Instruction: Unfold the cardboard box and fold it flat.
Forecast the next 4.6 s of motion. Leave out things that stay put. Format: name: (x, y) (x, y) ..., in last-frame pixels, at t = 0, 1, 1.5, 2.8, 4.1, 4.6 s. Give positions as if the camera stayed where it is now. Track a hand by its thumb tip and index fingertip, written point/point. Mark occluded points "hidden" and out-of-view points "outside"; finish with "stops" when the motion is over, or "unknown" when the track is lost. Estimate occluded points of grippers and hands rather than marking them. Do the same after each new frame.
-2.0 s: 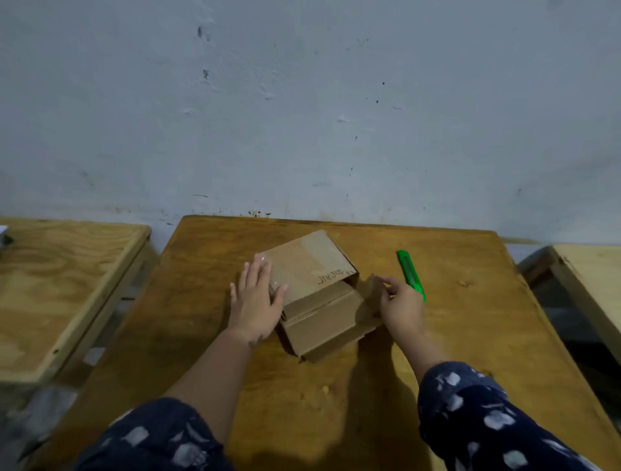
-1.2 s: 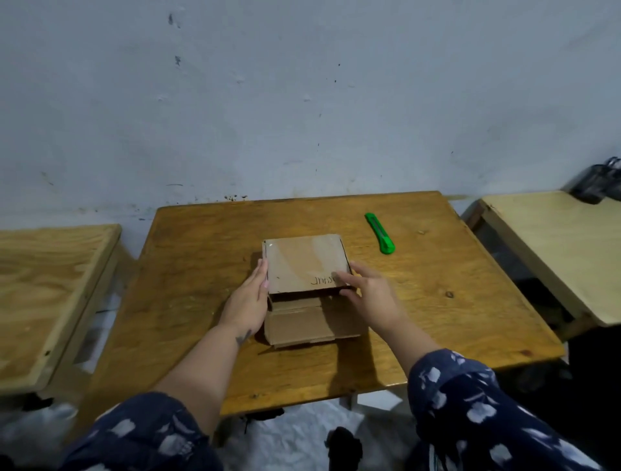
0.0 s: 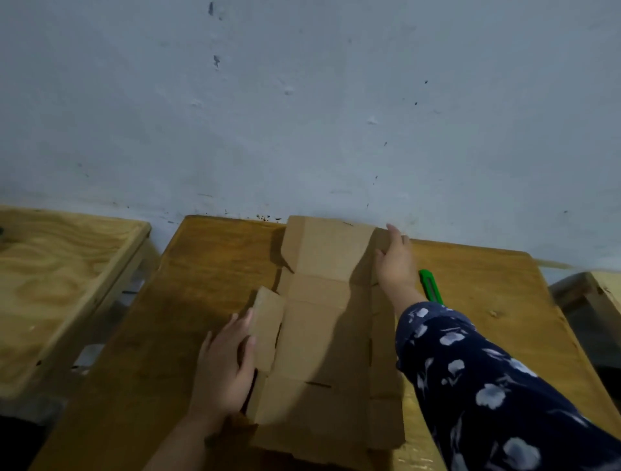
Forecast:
brown cardboard box: (328, 340) (324, 356) (316, 352) (331, 347) (326, 345) (336, 351)
left hand: (252, 332)/(253, 303) (238, 355)/(226, 319) (226, 348)/(220, 320) (318, 357)/(286, 307) (287, 359)/(241, 307) (306, 266)/(311, 262)
right hand: (381, 249)/(392, 224) (314, 364)/(324, 330) (313, 353)/(325, 321) (398, 270)/(411, 252) (406, 310)/(421, 295) (430, 292)/(431, 287)

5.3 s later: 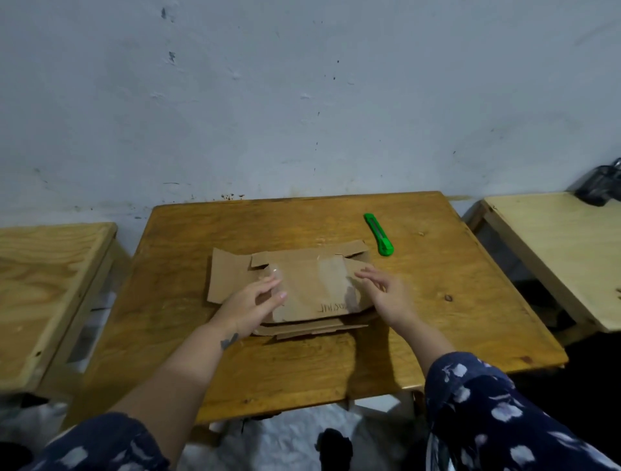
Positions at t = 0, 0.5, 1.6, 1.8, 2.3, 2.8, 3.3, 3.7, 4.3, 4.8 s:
brown cardboard box: (303, 288) (303, 291) (304, 287) (304, 286) (287, 288) (285, 288) (288, 285) (290, 284) (301, 279) (308, 272)
left hand: (286, 291)/(283, 278) (270, 290)/(271, 270) (284, 307)/(271, 273) (284, 307)/(270, 273) (284, 306)/(269, 272) (277, 300)/(264, 269) (230, 287)/(210, 263) (237, 285)/(229, 270) (265, 268)/(273, 264) (319, 275)/(300, 255)
right hand: (359, 277)/(353, 273) (361, 327)/(363, 292) (354, 265)/(361, 247) (351, 257)/(359, 238) (306, 270)/(317, 251) (308, 268)/(314, 247) (323, 258)/(330, 236) (323, 259)/(328, 237) (325, 258)/(330, 235) (327, 255)/(334, 237)

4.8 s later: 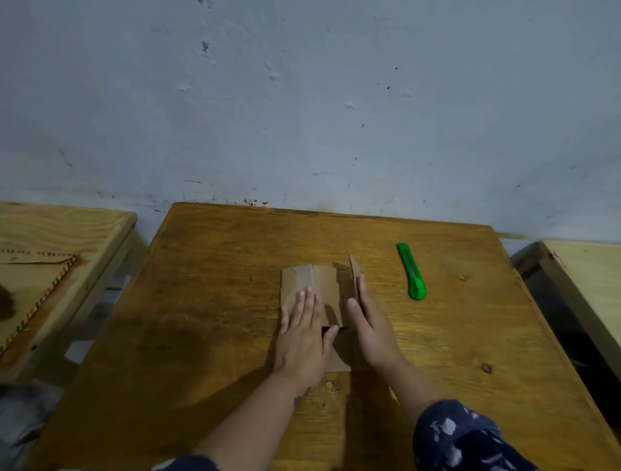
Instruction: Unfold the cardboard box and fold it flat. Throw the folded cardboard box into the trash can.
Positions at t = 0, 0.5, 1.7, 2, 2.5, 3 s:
brown cardboard box: (322, 313) (324, 314) (330, 345) (416, 386) outside outside
left hand: (335, 325)/(316, 288) (327, 327)/(316, 303) (319, 347)/(305, 310) (411, 384)/(391, 330) outside outside
right hand: (348, 297)/(359, 273) (343, 314)/(338, 285) (349, 348)/(365, 319) (448, 396)/(477, 364) outside outside

